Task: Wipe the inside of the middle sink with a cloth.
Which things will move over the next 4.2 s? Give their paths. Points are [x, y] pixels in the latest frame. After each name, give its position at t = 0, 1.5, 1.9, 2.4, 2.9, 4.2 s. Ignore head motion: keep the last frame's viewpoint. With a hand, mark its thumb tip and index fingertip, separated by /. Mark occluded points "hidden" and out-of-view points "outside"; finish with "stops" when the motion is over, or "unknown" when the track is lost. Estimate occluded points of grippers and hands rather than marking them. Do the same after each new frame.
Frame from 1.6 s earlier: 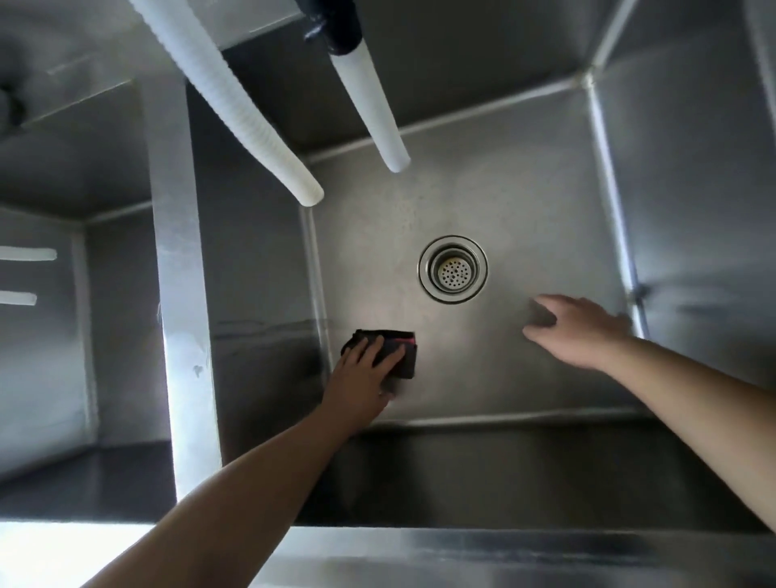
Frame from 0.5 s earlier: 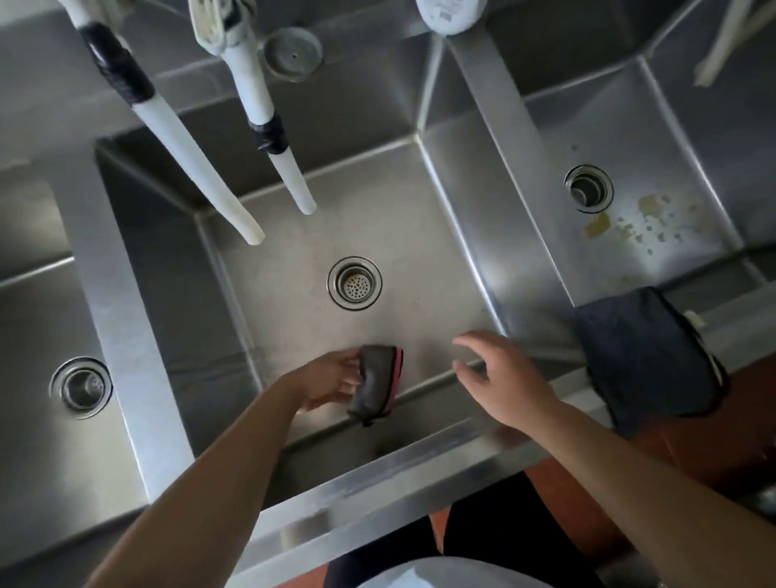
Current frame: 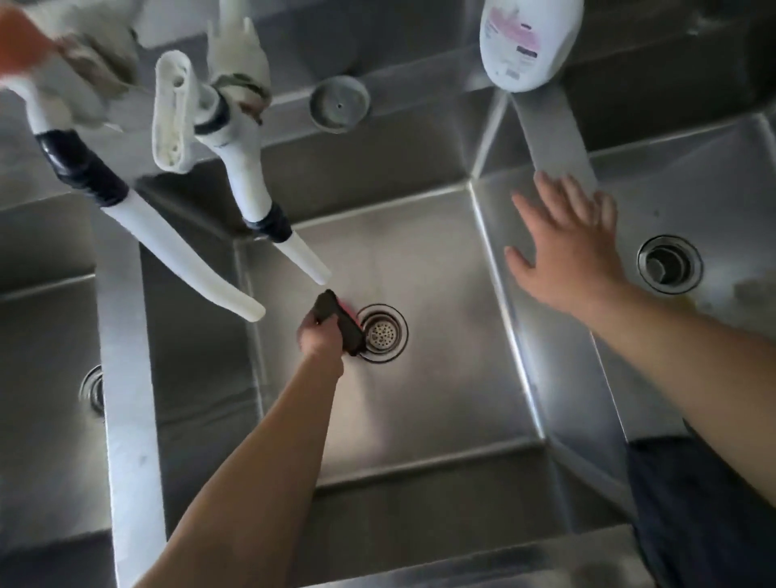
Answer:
dark gray cloth with red trim: [338, 323] [373, 215] [450, 202] [481, 303] [510, 400] [431, 432]
left hand: [334, 317]/[329, 306] [391, 212]/[387, 194] [475, 205]/[463, 185] [501, 317]/[499, 296] [513, 432]/[526, 415] [320, 452]/[315, 410]
right hand: [511, 251]/[522, 196] [558, 275]/[576, 218] [558, 271]/[573, 214] [560, 269]/[572, 212] [487, 496]/[500, 447] [439, 432]/[421, 410]

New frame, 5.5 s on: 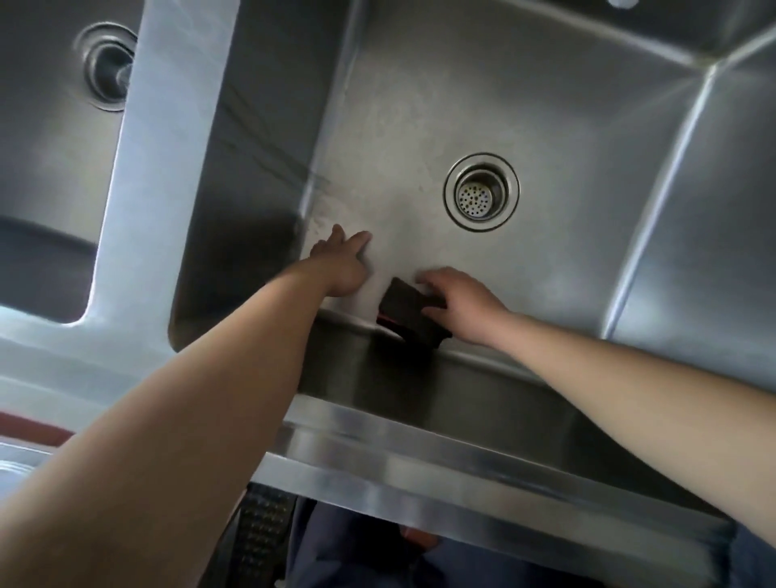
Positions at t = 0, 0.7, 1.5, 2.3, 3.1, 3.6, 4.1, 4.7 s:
dark gray cloth with red trim: [413, 314] [456, 217] [319, 232] [475, 235] [530, 226] [564, 220] [478, 110] [483, 159]
left hand: [353, 267]/[365, 231] [260, 290]/[161, 228] [259, 305]/[160, 228] [263, 317]/[161, 230] stops
right hand: [427, 314]/[419, 285] [437, 259]/[428, 215] [328, 271]/[300, 253] [462, 267]/[456, 228] unknown

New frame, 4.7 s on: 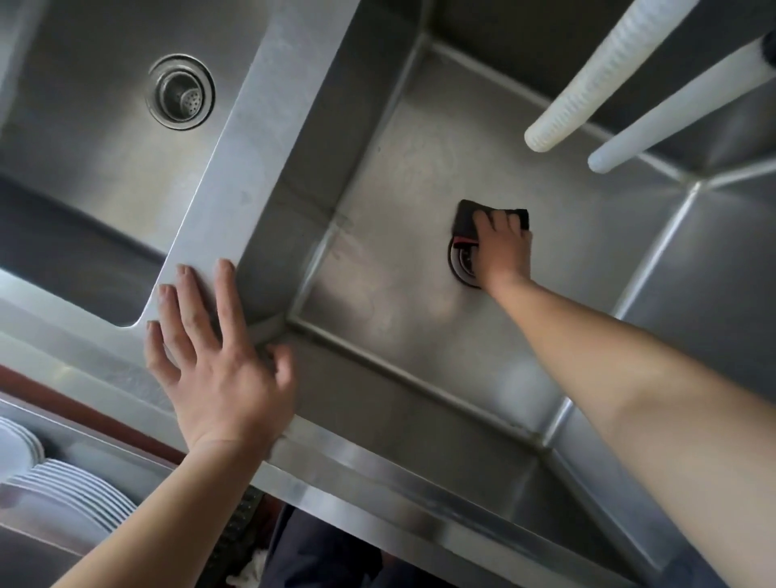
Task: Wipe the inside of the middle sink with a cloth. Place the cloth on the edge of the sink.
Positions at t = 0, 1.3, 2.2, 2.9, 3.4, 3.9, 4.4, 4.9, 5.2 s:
dark gray cloth with red trim: [489, 225] [505, 253] [418, 523] [191, 583] [49, 493] outside outside outside outside
left hand: [276, 345]/[211, 264] [278, 343]/[215, 266] outside/[364, 531] outside outside outside outside outside outside
right hand: [480, 246]/[481, 216] [493, 273]/[482, 264] outside outside outside outside outside outside [5, 576]/[117, 523]

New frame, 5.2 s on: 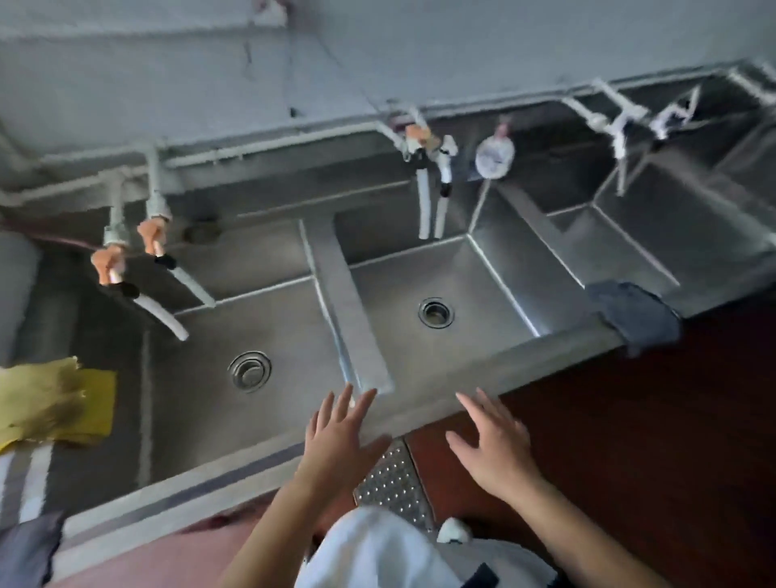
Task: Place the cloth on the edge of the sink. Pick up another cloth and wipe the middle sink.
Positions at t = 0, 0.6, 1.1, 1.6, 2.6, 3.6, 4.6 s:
dark gray cloth with yellow trim: [635, 315] [635, 315] [636, 325] [675, 305] [675, 316] [638, 309] [552, 224]
left hand: [384, 433]/[367, 383] [628, 409]/[621, 360] [626, 294]/[581, 282] [659, 295]/[658, 282] [705, 342]/[706, 328] [652, 317]/[647, 298] [585, 240]/[556, 224]
right hand: [441, 432]/[451, 390] [702, 404]/[714, 379] [754, 344]/[743, 322] [709, 294]/[681, 265] [729, 319]/[715, 321] [670, 317]/[645, 309] [564, 226]/[556, 222]

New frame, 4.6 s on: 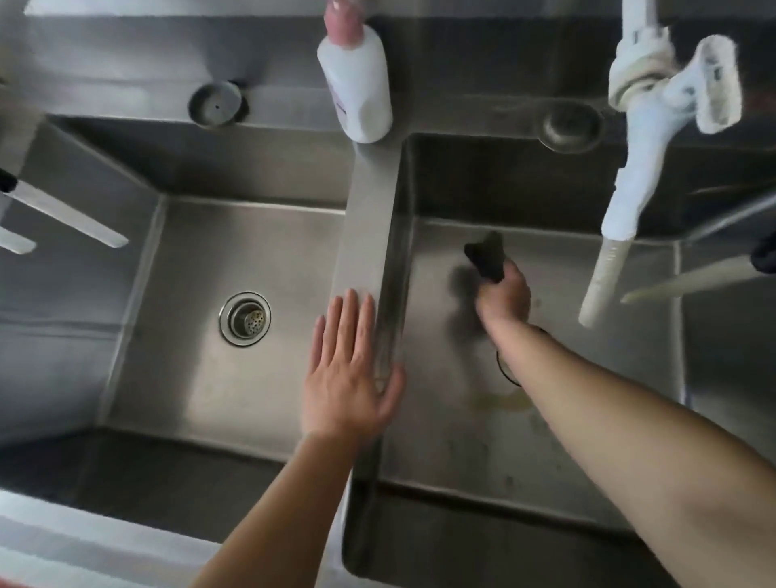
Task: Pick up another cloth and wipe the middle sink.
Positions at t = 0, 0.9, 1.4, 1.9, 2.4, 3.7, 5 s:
dark gray cloth with yellow trim: [487, 258] [430, 357] [426, 441] [504, 406] [564, 418] [537, 288] [648, 481]
left hand: [399, 361]/[364, 299] [384, 359]/[362, 296] [377, 354]/[360, 296] [378, 352]/[361, 300] [391, 358]/[361, 302] [459, 413]/[435, 373] [461, 414]/[435, 372]
right hand: [488, 278]/[490, 260] [413, 396]/[401, 370] [446, 483]/[421, 483] [535, 428]/[510, 445] [591, 427]/[559, 412] [523, 307]/[523, 277] [616, 477]/[659, 478]

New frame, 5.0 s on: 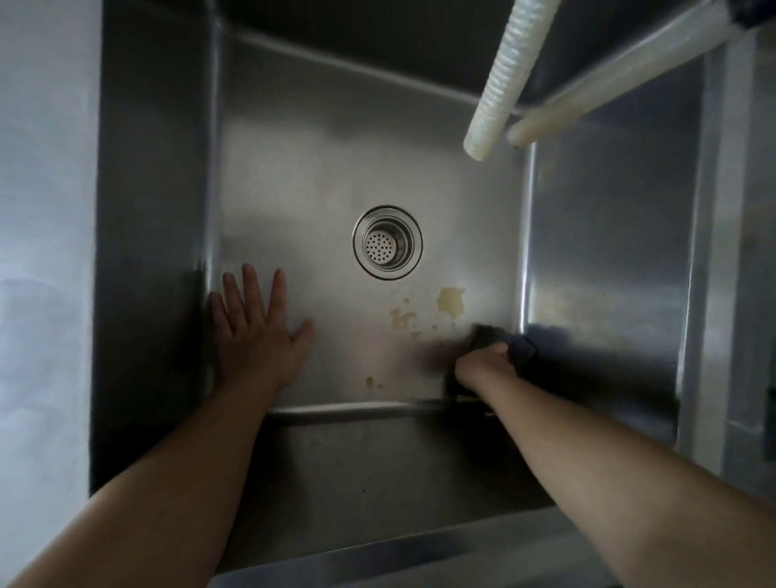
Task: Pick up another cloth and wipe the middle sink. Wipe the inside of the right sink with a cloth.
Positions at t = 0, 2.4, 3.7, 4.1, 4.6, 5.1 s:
dark gray cloth with yellow trim: [495, 356] [338, 357] [356, 471] [409, 576] outside outside
left hand: [312, 321]/[276, 272] [310, 320]/[274, 271] [277, 562]/[277, 506] outside/[316, 465] outside outside
right hand: [468, 358]/[501, 352] [332, 320]/[343, 332] [383, 470]/[346, 466] outside/[413, 554] outside outside

